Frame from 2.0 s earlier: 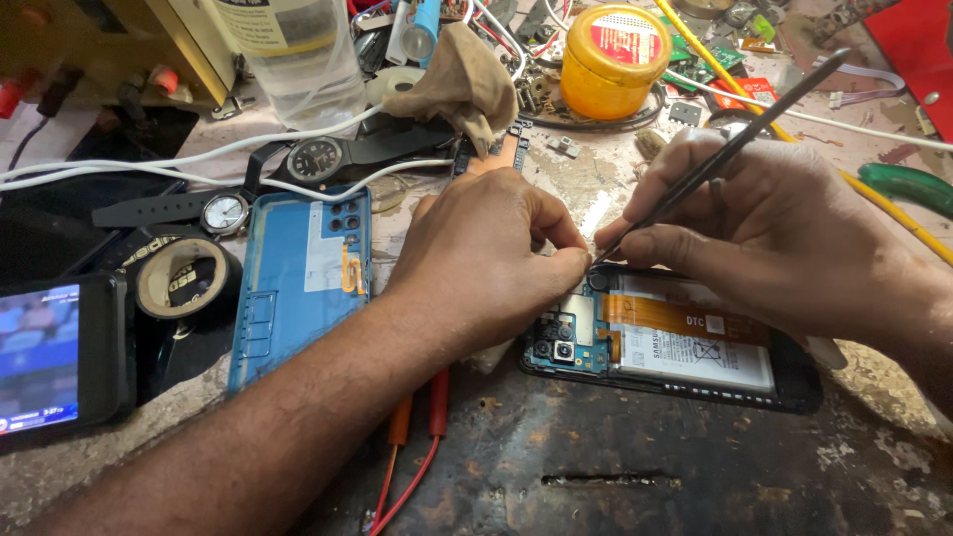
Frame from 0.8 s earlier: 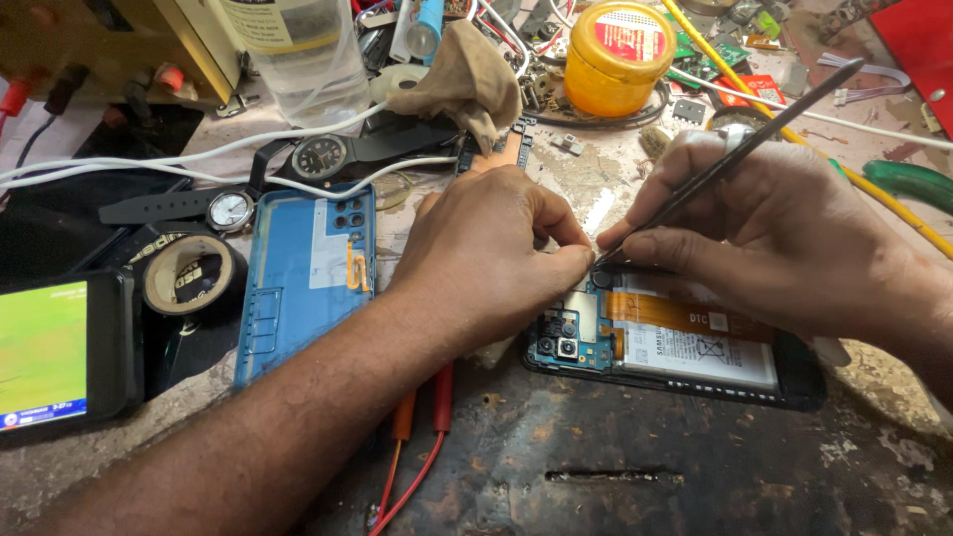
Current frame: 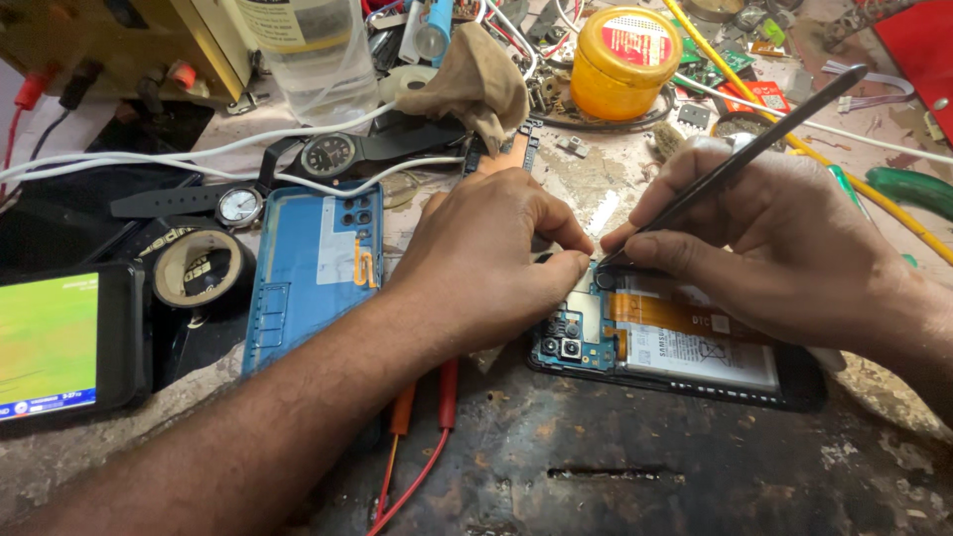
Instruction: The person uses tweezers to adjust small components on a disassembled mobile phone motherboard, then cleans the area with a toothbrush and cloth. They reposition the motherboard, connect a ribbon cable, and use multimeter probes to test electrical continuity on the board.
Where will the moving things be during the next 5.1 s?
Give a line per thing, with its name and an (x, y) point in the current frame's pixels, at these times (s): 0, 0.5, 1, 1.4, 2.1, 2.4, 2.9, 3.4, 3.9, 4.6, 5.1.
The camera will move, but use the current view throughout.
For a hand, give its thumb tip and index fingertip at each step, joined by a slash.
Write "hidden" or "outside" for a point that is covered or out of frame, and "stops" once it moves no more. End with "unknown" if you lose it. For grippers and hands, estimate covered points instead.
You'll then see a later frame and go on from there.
black metal tweezers: (733, 164) (722, 167) (785, 155) (696, 165) (694, 176) (656, 181) stops
left hand: (576, 267)/(571, 259) (583, 279)/(583, 254) (590, 288)/(598, 259) (571, 419)/(588, 269) (555, 394)/(585, 264) (554, 390)/(585, 289) (551, 396)/(589, 304) stops
right hand: (639, 250)/(637, 238) (628, 261)/(635, 245) (676, 251)/(669, 220) (689, 216)/(688, 143) (722, 219)/(712, 154) (668, 264)/(654, 234) (675, 333)/(620, 289) (674, 339)/(618, 302) (672, 331)/(615, 307) (666, 314)/(612, 299) (650, 332)/(616, 310)

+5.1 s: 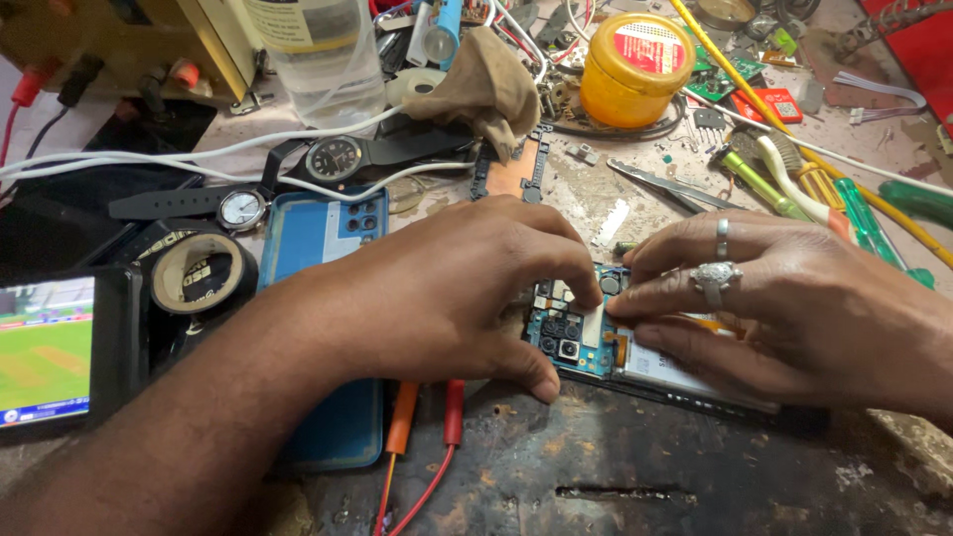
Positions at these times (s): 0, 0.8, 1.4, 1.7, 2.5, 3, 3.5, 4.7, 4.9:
red multimeter probe: (454, 411) (454, 411) (454, 411) (454, 411) (449, 395) (648, 377) (581, 376) (754, 391) (704, 326)
orange multimeter probe: (404, 414) (404, 414) (404, 414) (404, 414) (455, 431) (680, 376) outside outside outside
left hand: (549, 409)/(591, 310) (550, 411)/(596, 320) (557, 408)/(603, 282) (492, 269)/(442, 227) (513, 306)/(509, 218) (678, 290)/(700, 172) (573, 156)/(615, 106) (571, 345)/(702, 299) (689, 328)/(690, 279)
right hand: (653, 345)/(619, 322) (647, 329)/(615, 308) (666, 350)/(623, 338) (653, 339)/(617, 315) (673, 288)/(649, 230) (666, 388)/(635, 351) (837, 155)/(822, 160) (693, 422)/(705, 410) (687, 378)/(783, 325)

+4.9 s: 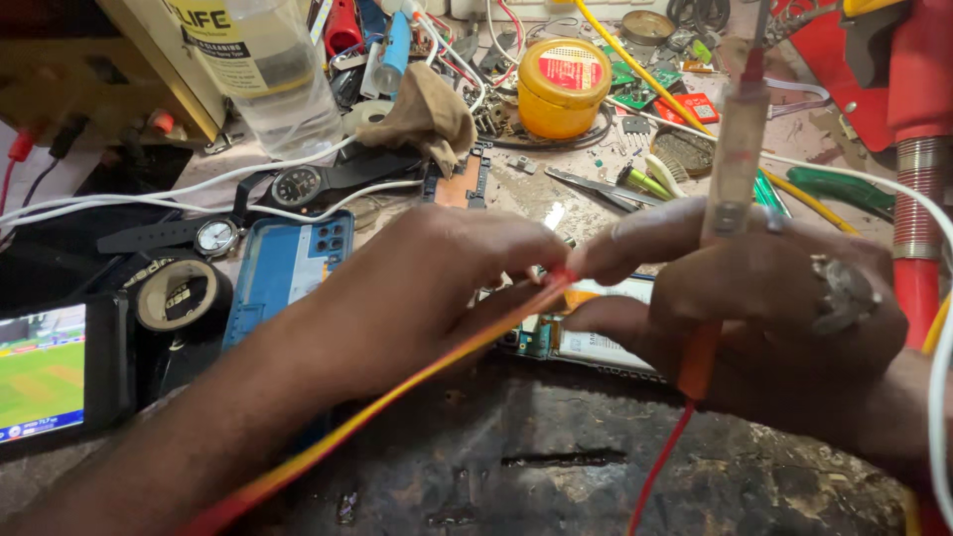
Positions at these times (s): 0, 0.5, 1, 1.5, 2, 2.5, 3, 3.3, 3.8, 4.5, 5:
disassembled phone with orange ribbon cable: (610, 328) (572, 302) (515, 266) stops
red multimeter probe: (554, 283) (478, 196) (388, 126) (400, 142) (403, 145) (406, 145) (407, 145) (406, 145) (404, 146) (406, 141) (401, 138)
orange multimeter probe: (722, 231) (665, 252) (690, 147) (711, 228) (722, 222) (757, 197) (758, 199) (752, 197) (754, 190) (754, 189) (747, 175)
left hand: (575, 295)/(582, 255) (502, 221)/(502, 215) (441, 180)/(433, 154) (452, 190)/(445, 187) (448, 193)/(448, 178) (445, 197)/(438, 188) (446, 198)/(440, 191) (448, 207)/(433, 196) (442, 210)/(430, 199) (448, 201)/(439, 198) (452, 207)/(432, 199)
right hand: (576, 338)/(645, 284) (661, 374)/(665, 283) (684, 166)/(640, 111) (684, 243)/(665, 218) (696, 244)/(677, 224) (713, 245)/(698, 223) (699, 243)/(690, 221) (695, 236)/(682, 215) (693, 230)/(679, 217) (693, 230)/(683, 215) (702, 220)/(683, 210)

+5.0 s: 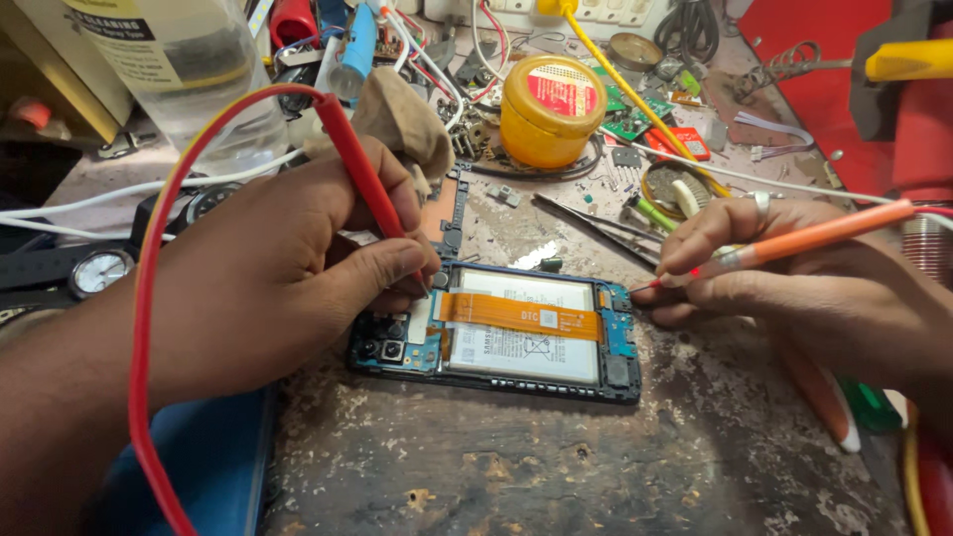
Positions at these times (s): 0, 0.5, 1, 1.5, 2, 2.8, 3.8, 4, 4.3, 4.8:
orange multimeter probe: (777, 247) (797, 223) (789, 224) (786, 260) (753, 207) (743, 221) stops
right hand: (709, 283)/(685, 269) (730, 245)/(704, 240) (748, 247)/(712, 229) (751, 253)/(709, 267) (737, 202)/(702, 231) (732, 215)/(689, 242) (735, 218)/(699, 247) (729, 216)/(700, 227) (735, 213)/(694, 259) (727, 221)/(688, 257)

